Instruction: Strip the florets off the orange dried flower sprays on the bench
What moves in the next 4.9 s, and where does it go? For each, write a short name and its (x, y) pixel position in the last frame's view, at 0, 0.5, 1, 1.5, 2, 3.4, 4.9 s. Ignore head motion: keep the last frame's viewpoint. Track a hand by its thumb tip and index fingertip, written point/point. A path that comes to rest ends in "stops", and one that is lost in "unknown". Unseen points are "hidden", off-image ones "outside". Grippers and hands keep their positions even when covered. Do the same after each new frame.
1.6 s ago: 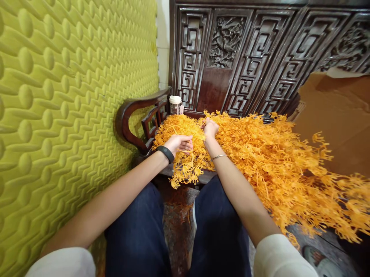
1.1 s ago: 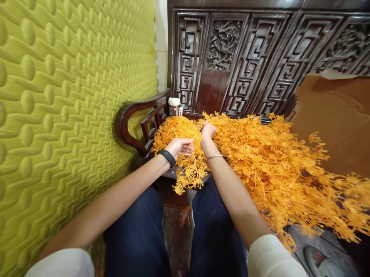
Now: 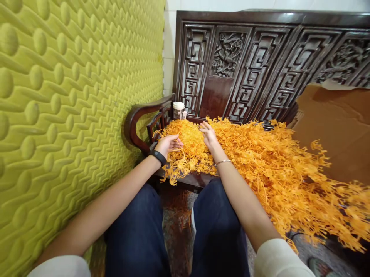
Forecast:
orange flower spray: (175, 165) (179, 163) (178, 164) (179, 168) (179, 168) (187, 171) (195, 169)
left hand: (179, 135)/(180, 141) (179, 135)/(182, 139) (180, 135)/(180, 141) (187, 140)/(188, 146) (188, 141)/(188, 147) (200, 143)/(196, 149) (203, 142)/(200, 148)
right hand: (200, 131)/(201, 122) (187, 140)/(182, 132) (193, 132)/(192, 133) (200, 129)/(201, 130) (202, 129)/(204, 129) (205, 131)/(208, 132) (206, 126)/(203, 127)

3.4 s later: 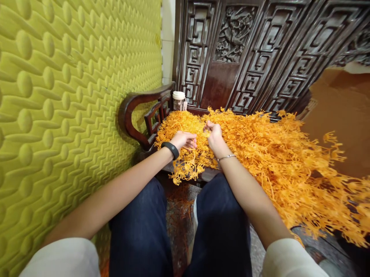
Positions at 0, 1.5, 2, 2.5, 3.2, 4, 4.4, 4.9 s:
orange flower spray: (186, 165) (195, 163) (194, 163) (193, 163) (181, 164) (179, 157) stops

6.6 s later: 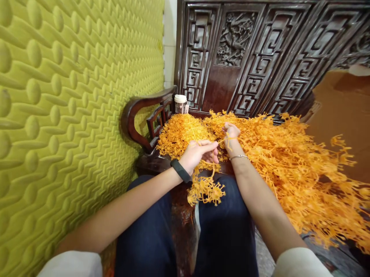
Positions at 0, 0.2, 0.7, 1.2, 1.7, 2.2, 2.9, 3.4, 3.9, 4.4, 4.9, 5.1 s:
orange flower spray: (205, 185) (198, 178) (196, 166) (191, 157) (184, 152) (173, 140) (167, 131) (169, 132) (179, 151) (179, 157) (179, 156) (183, 154)
bare orange branched stem: hidden hidden hidden hidden (180, 123) (215, 103) (197, 140) (185, 185) (160, 181) (160, 181) (157, 181) hidden
left hand: (219, 144)/(219, 155) (214, 143)/(214, 153) (201, 138)/(205, 144) (198, 139)/(200, 131) (192, 132)/(190, 129) (183, 129)/(175, 124) (184, 119)/(194, 127) (174, 119)/(179, 119) (192, 139)/(193, 138) (198, 149)/(192, 153) (198, 145)/(192, 150) (201, 140)/(198, 146)
right hand: (225, 125)/(226, 124) (218, 124)/(218, 121) (202, 128)/(202, 120) (200, 129)/(197, 124) (188, 135)/(190, 140) (210, 113)/(209, 113) (188, 127)/(188, 130) (182, 158)/(179, 162) (194, 125)/(190, 127) (196, 131)/(192, 130) (197, 126)/(200, 127) (200, 123)/(203, 125)

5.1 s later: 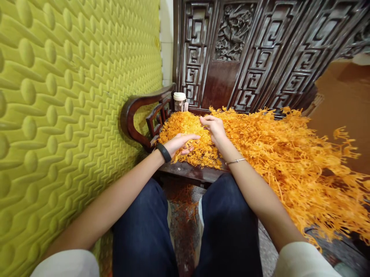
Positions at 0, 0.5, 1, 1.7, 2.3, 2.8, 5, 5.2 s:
orange flower spray: (183, 151) (194, 150) (192, 146) (208, 164) (186, 157) (177, 145) (179, 141) (179, 142)
left hand: (200, 137)/(197, 142) (205, 130)/(204, 135) (197, 126)/(198, 129) (221, 157)/(221, 164) (196, 140)/(203, 145) (184, 131)/(190, 135) (181, 125)/(184, 132) (183, 125)/(190, 129)
right hand: (198, 119)/(202, 121) (203, 117)/(204, 119) (200, 115)/(201, 118) (219, 112)/(220, 116) (197, 126)/(196, 122) (190, 129)/(189, 127) (186, 123)/(187, 122) (188, 120)/(192, 122)

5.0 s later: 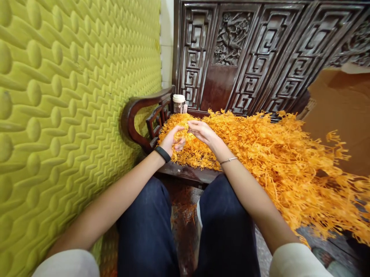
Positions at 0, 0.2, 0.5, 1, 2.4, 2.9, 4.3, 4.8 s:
orange flower spray: (180, 143) (180, 144) (187, 158) (187, 157) (194, 161) (185, 157) (183, 145) hidden
left hand: (183, 128)/(185, 134) (185, 127)/(191, 131) (195, 133)/(205, 138) (196, 135)/(205, 137) (207, 146)/(209, 154) (197, 133)/(205, 140) (188, 124)/(197, 126) (181, 129)/(192, 132)
right hand: (187, 125)/(188, 124) (189, 122)/(193, 124) (221, 119)/(224, 122) (202, 129)/(203, 120) (226, 127)/(228, 124) (201, 124)/(200, 122) (196, 120)/(194, 121) (196, 123)/(191, 125)

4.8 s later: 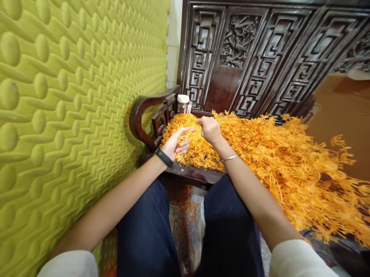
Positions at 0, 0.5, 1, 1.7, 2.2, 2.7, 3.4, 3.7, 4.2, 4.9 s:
left hand: (188, 127)/(198, 131) (189, 130)/(198, 133) (187, 135)/(197, 139) (202, 129)/(210, 132) (193, 127)/(200, 131) (190, 127)/(189, 139) (190, 127)/(182, 140) (188, 127)/(179, 140) (189, 125)/(186, 138) (188, 121)/(195, 127)
right hand: (201, 123)/(196, 124) (199, 124)/(196, 127) (213, 121)/(208, 123) (212, 126)/(209, 124) (207, 131)/(202, 121) (197, 139)/(194, 135) (201, 131)/(202, 133) (196, 127)/(200, 133) (197, 126)/(201, 129) unknown

